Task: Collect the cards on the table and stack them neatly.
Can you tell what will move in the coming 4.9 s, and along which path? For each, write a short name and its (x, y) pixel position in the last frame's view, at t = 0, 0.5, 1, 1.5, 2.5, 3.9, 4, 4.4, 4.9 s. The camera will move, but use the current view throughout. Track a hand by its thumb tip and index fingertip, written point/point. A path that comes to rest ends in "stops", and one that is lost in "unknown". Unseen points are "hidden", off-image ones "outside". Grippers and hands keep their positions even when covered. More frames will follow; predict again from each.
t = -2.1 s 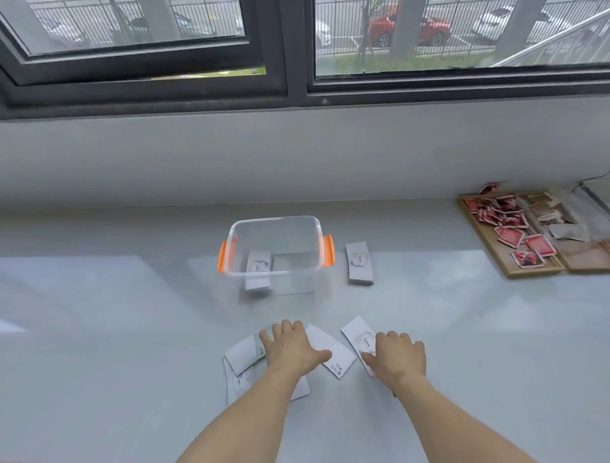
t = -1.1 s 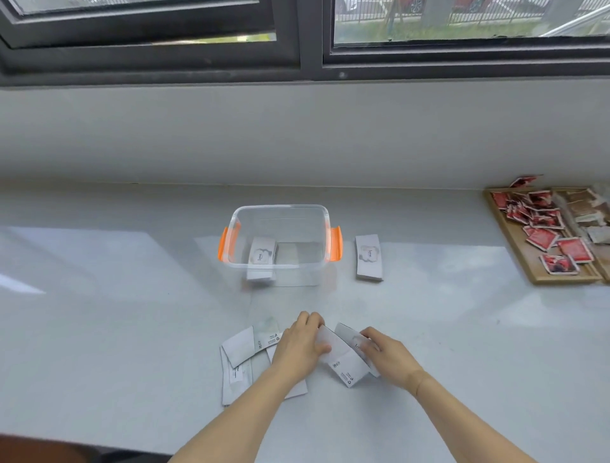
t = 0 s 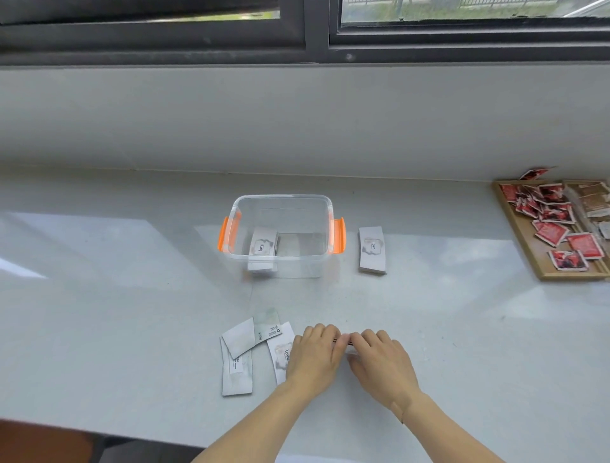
white card: (251, 335) (253, 331) (273, 324) hidden hidden hidden hidden hidden hidden
white card: (283, 351) (283, 351) (283, 351) (283, 351) (287, 360) (326, 341) (331, 342) hidden hidden
left hand: (341, 334)/(335, 338) (253, 340)/(242, 316) (258, 323)/(264, 320) (308, 338)/(332, 335) (297, 351)/(319, 329) (303, 338)/(316, 334) (309, 342)/(327, 337) (322, 357)/(347, 344) (334, 354)/(347, 339)
right hand: (359, 366)/(357, 355) (359, 365)/(358, 356) (353, 371)/(349, 340) (349, 366)/(348, 319) (352, 362)/(343, 340) (342, 365)/(351, 315) (342, 366)/(352, 316) (342, 362)/(354, 319) (348, 360)/(347, 323)

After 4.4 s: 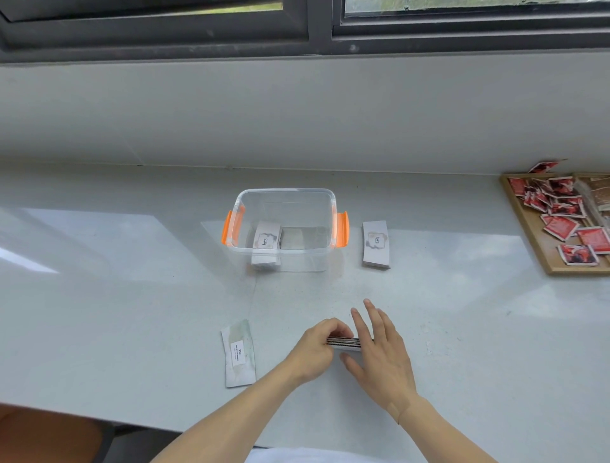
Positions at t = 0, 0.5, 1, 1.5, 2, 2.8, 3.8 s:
bunch of white cards: (345, 344) (351, 343) (345, 341) (345, 341) (345, 341) (346, 340) (349, 328)
white card: (238, 353) (238, 353) (238, 353) (236, 359) (270, 333) hidden hidden
left hand: (324, 350)/(349, 338) (336, 348)/(350, 332) (275, 349)/(294, 321) (226, 359)/(250, 332) (256, 322)/(265, 317) (331, 356)/(350, 330) (336, 326)/(345, 312)
right hand: (345, 356)/(357, 313) (350, 354)/(349, 317) (350, 351)/(346, 324) (348, 345)/(346, 318) (348, 347)/(347, 317) (351, 356)/(349, 320) (341, 336)/(345, 340)

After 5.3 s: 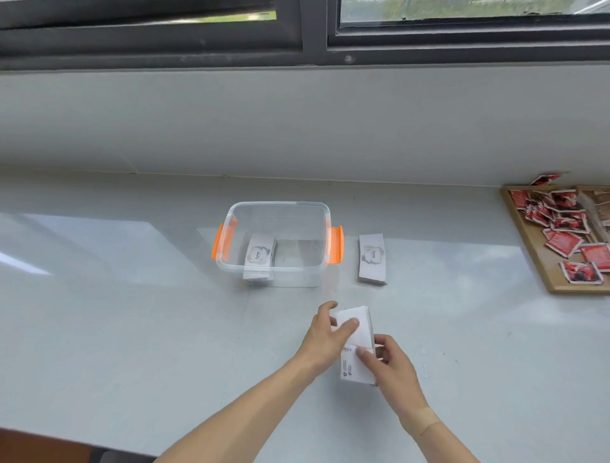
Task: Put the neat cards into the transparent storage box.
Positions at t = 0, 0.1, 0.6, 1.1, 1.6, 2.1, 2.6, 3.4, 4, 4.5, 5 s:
bunch of white cards: (356, 346) (363, 332) (377, 261) (372, 252) (371, 254) (378, 289) (328, 360) (310, 381) (304, 379) (309, 378) (317, 379)
left hand: (355, 321)/(342, 306) (352, 323)/(346, 310) (364, 273)/(365, 264) (366, 259)/(362, 250) (365, 262)/(364, 254) (367, 305)/(365, 305) (314, 383)/(305, 350) (297, 389)/(301, 367) (225, 391)/(219, 347) (258, 352)/(263, 331) (312, 372)/(314, 341)
right hand: (360, 350)/(362, 344) (367, 335)/(369, 329) (387, 264)/(382, 260) (378, 255)/(387, 247) (373, 258)/(391, 251) (373, 297)/(388, 288) (344, 376)/(336, 351) (315, 396)/(315, 375) (314, 396)/(317, 375) (317, 401)/(320, 379) (320, 400)/(324, 377)

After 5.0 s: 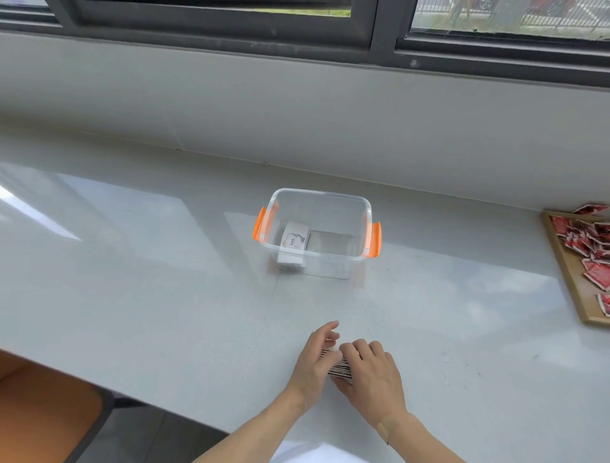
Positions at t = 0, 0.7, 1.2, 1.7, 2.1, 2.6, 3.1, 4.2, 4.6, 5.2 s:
bunch of white cards: (340, 366) (353, 368) (352, 367) (342, 367) (340, 362) (341, 370) (338, 356) (360, 358) (361, 358) (352, 345)
left hand: (339, 357)/(342, 329) (331, 379)/(341, 355) (329, 378)/(338, 355) (327, 376)/(336, 355) (325, 372)/(331, 351) (321, 375)/(330, 356) (328, 363)/(330, 337) (357, 395)/(356, 337) (357, 395)/(358, 337) (343, 372)/(340, 321)
right hand: (339, 388)/(346, 366) (400, 376)/(426, 336) (363, 380)/(383, 337) (344, 381)/(345, 353) (344, 376)/(346, 357) (343, 387)/(348, 366) (347, 373)/(342, 348) (340, 361)/(347, 339) (340, 363)/(350, 336) (351, 356)/(358, 334)

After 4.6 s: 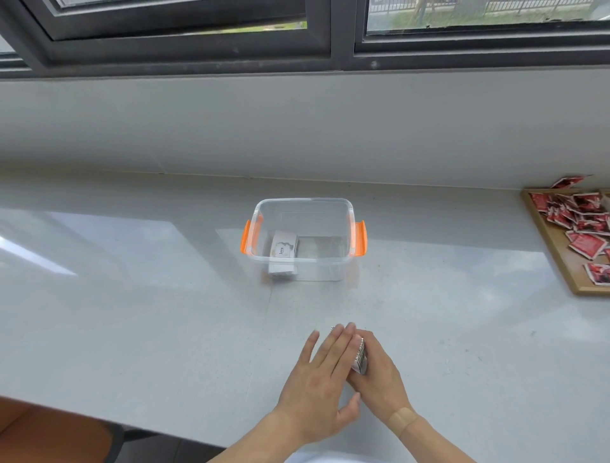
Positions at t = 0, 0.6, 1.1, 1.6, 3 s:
bunch of white cards: (359, 357) (349, 346) (336, 344) (311, 235) (327, 250)
left hand: (359, 395)/(354, 337) (343, 373)/(334, 323) (325, 337)/(325, 316) (301, 229)/(300, 223) (320, 242)/(323, 247)
right hand: (339, 365)/(346, 337) (349, 357)/(354, 334) (334, 333)/(335, 318) (345, 209)/(352, 192) (320, 224)/(333, 196)

